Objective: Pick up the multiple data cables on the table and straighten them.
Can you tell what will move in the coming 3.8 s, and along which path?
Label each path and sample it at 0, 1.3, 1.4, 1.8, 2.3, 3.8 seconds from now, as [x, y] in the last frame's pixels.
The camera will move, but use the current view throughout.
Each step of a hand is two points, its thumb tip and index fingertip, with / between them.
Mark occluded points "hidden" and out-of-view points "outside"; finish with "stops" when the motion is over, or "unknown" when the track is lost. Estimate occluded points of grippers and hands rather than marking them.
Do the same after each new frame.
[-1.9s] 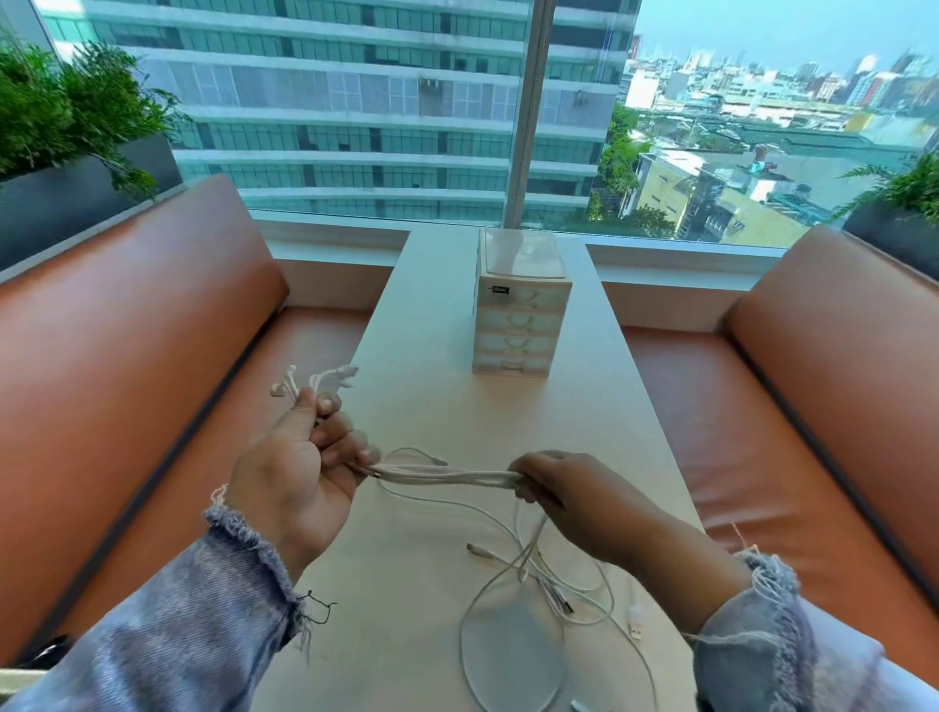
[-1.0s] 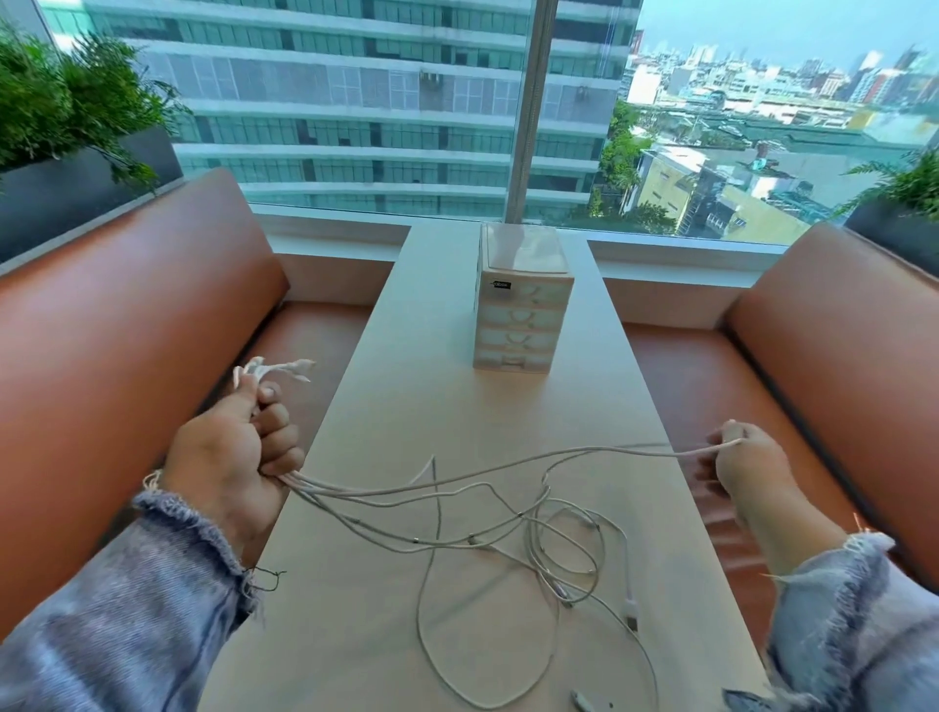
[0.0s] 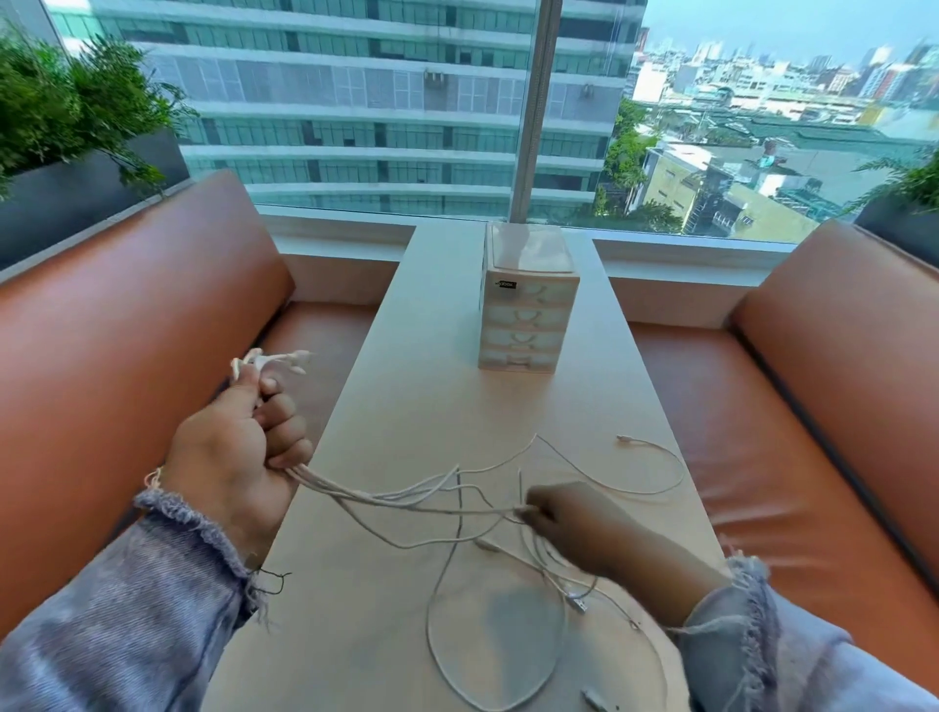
bundle of white data cables: [477, 512] [476, 493] [477, 493] [478, 534] [486, 546] [479, 537]
left hand: [251, 359]/[273, 384] [226, 367]/[253, 393] [224, 367]/[251, 392] [206, 362]/[236, 388] [278, 368]/[300, 400] [244, 368]/[291, 401]
right hand: [513, 509]/[542, 527] [684, 420]/[672, 473] [676, 434]/[686, 468] [716, 510]/[701, 511] [620, 438]/[625, 461] [699, 465]/[690, 449]

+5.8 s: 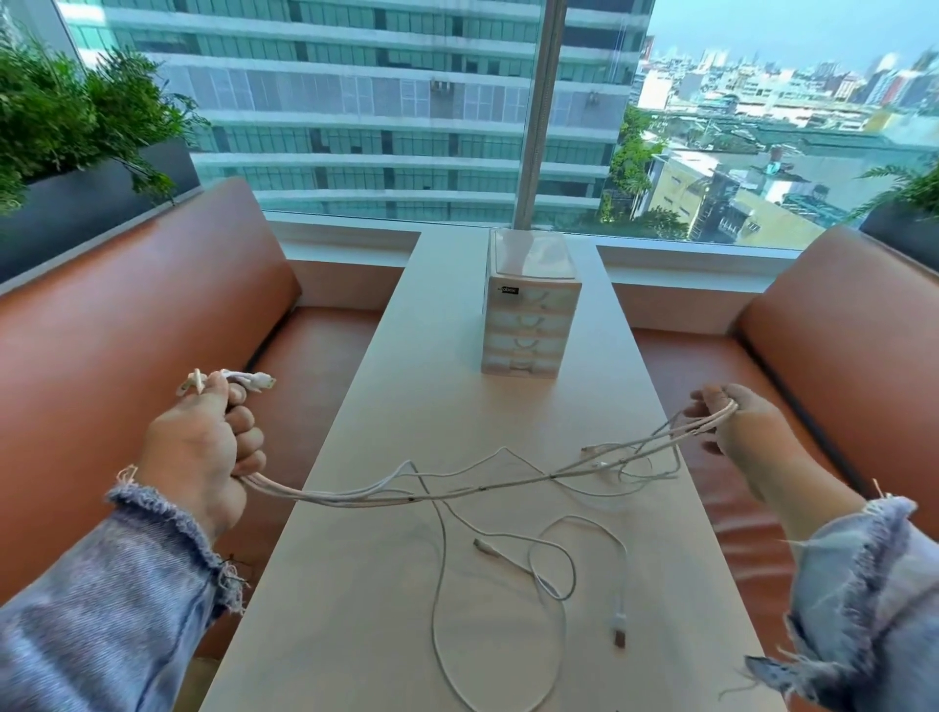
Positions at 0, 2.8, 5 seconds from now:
bundle of white data cables: [469, 493] [438, 556] [456, 504]
left hand: [208, 364]/[232, 395] [260, 353]/[270, 391] unknown
right hand: [707, 388]/[689, 400] [537, 479]/[515, 454] [732, 479]/[718, 468]

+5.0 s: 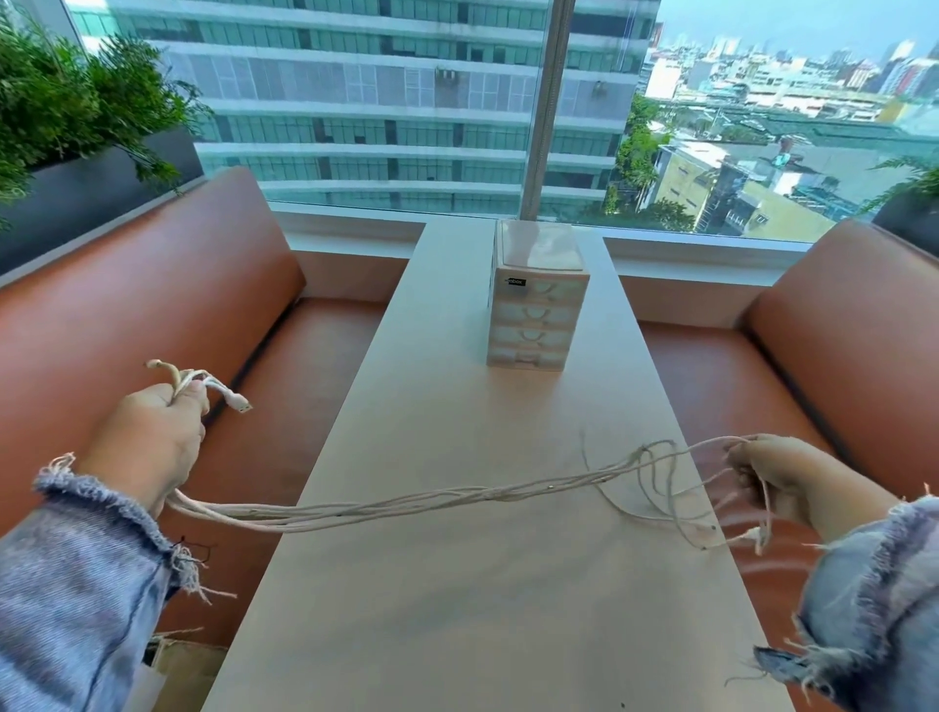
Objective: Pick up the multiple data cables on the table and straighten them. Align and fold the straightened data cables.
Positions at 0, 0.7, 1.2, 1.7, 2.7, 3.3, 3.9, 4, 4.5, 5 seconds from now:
bundle of white data cables: [462, 496] [453, 527] [455, 528] [458, 522] [496, 547] [524, 562] [531, 551] [530, 551] [545, 537] [564, 513]
right hand: [742, 475]/[727, 463] [742, 542]/[699, 548] [655, 486]/[648, 507] [645, 437]/[628, 428] [416, 468]/[449, 500] [438, 421]/[451, 459] [435, 426]/[450, 458] [441, 401]/[465, 467] [467, 414]/[509, 457] [492, 381]/[518, 425]

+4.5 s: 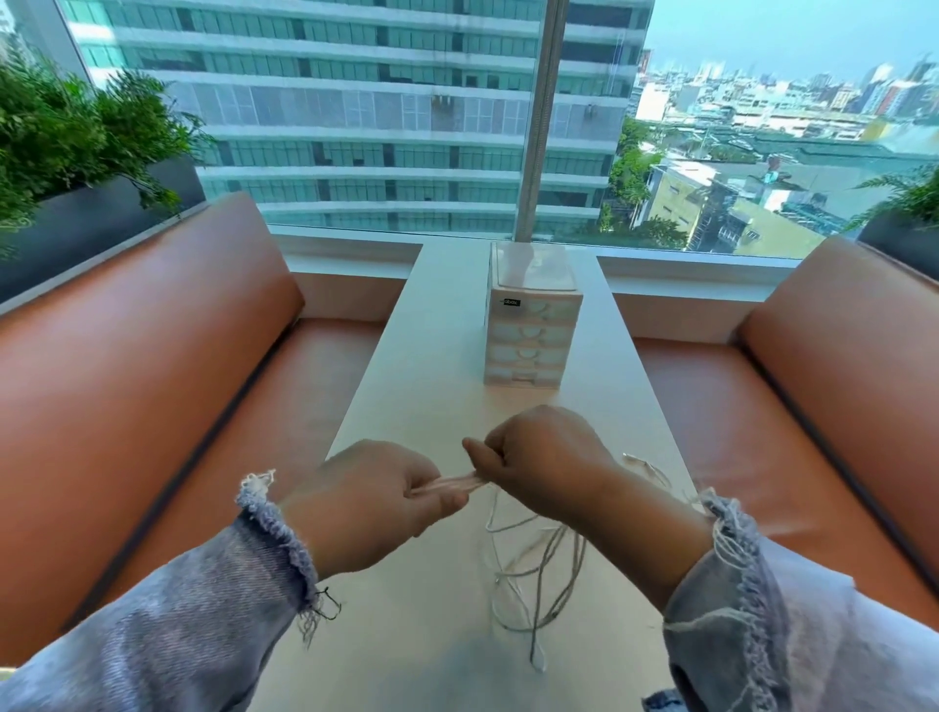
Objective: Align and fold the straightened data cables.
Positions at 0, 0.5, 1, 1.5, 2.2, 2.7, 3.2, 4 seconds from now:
bundle of white data cables: [540, 558] [558, 533] [499, 450] [536, 509] [494, 462] [487, 466] [480, 417] [489, 431]
left hand: [467, 479]/[409, 513] [469, 452]/[430, 500] [438, 524]/[389, 539] [464, 426]/[455, 477] [463, 437]/[442, 488] [438, 449]/[419, 510] [469, 400]/[464, 449] [461, 404]/[451, 459]
right hand: [462, 436]/[504, 478] [486, 403]/[512, 445] [482, 393]/[541, 446] [467, 401]/[506, 454] [477, 403]/[530, 454] [513, 399]/[561, 448] [478, 375]/[511, 441] [509, 388]/[544, 445]

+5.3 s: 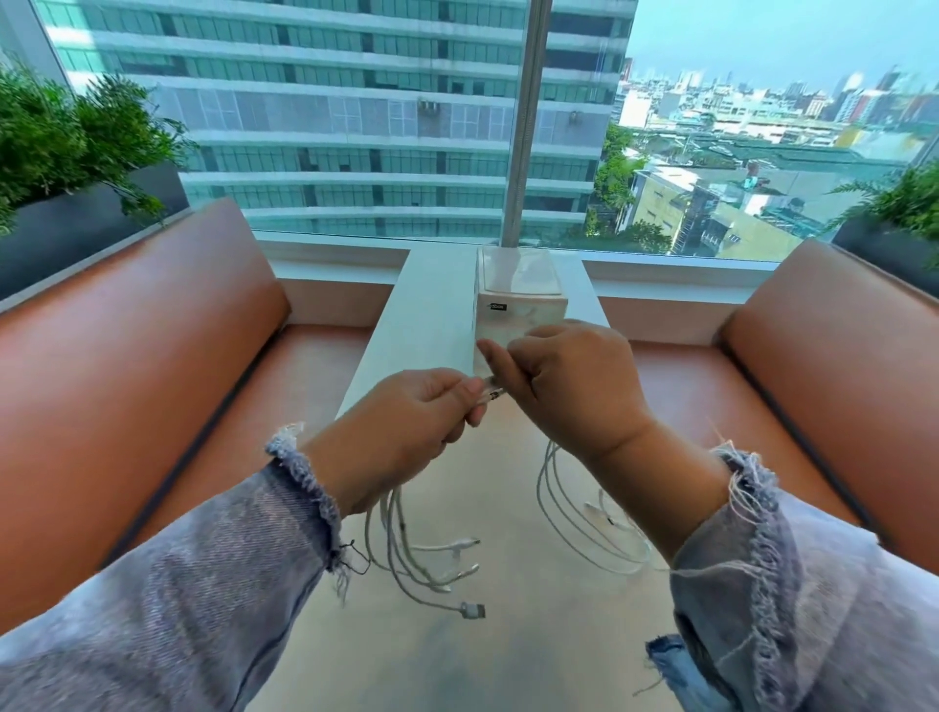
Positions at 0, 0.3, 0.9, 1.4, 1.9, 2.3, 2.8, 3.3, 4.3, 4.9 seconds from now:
bundle of white data cables: [493, 391] [487, 406] [484, 417] [499, 416] [508, 423] [511, 420] [516, 437] [471, 486] [503, 507] [494, 497]
left hand: [479, 372]/[475, 419] [469, 386]/[461, 439] [450, 411]/[454, 464] [372, 494]/[364, 540] [377, 526]/[350, 539] [364, 506]/[356, 510] [365, 488]/[371, 429] [464, 439]/[486, 461] [464, 490]/[427, 526] [467, 467]/[474, 521]
right hand: [487, 333]/[533, 386] [485, 356]/[539, 415] [509, 346]/[537, 399] [559, 298]/[598, 369] [570, 306]/[609, 382] [548, 328]/[578, 398] [533, 386]/[562, 443] [469, 448]/[489, 498] [533, 470]/[578, 517] [507, 441]/[556, 493]

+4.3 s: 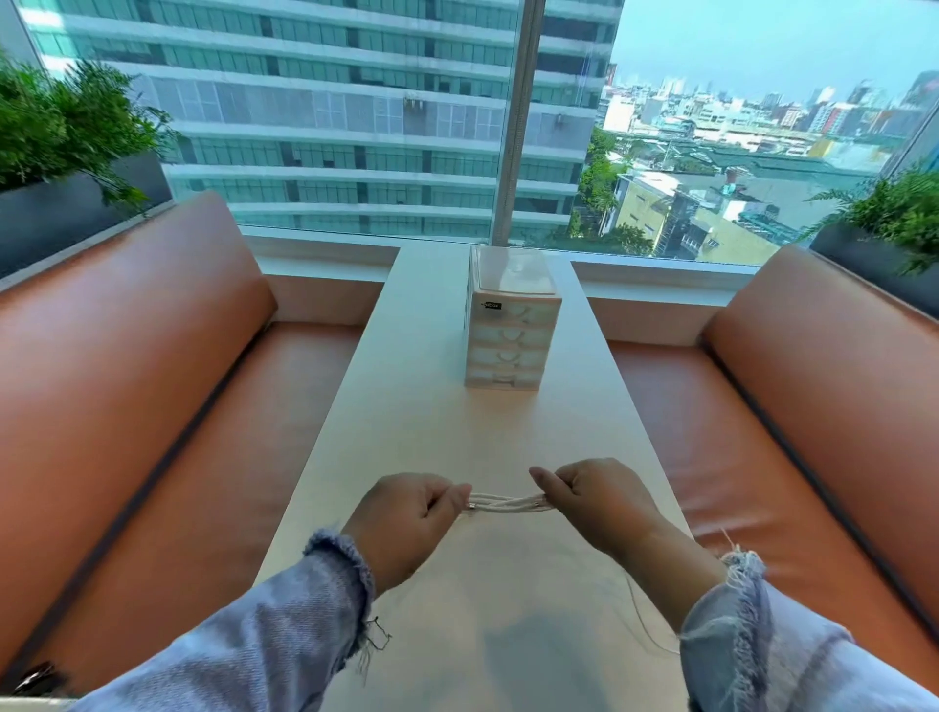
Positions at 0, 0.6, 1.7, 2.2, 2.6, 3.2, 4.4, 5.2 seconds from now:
bundle of white data cables: [506, 504] [498, 494] [522, 488] [526, 467] [526, 490] [513, 467] [504, 434] [458, 388]
left hand: [469, 486]/[430, 523] [470, 463]/[477, 517] [481, 488]/[457, 533] [514, 460]/[497, 508] [510, 483]/[490, 526] [512, 456]/[523, 491] [480, 418]/[471, 464] [436, 362]/[438, 412]
right hand: [534, 466]/[579, 512] [511, 437]/[560, 489] [560, 427]/[600, 474] [520, 425]/[568, 465] [536, 440]/[584, 486] [506, 417]/[528, 473] [587, 422]/[578, 466] [565, 524]/[562, 542]

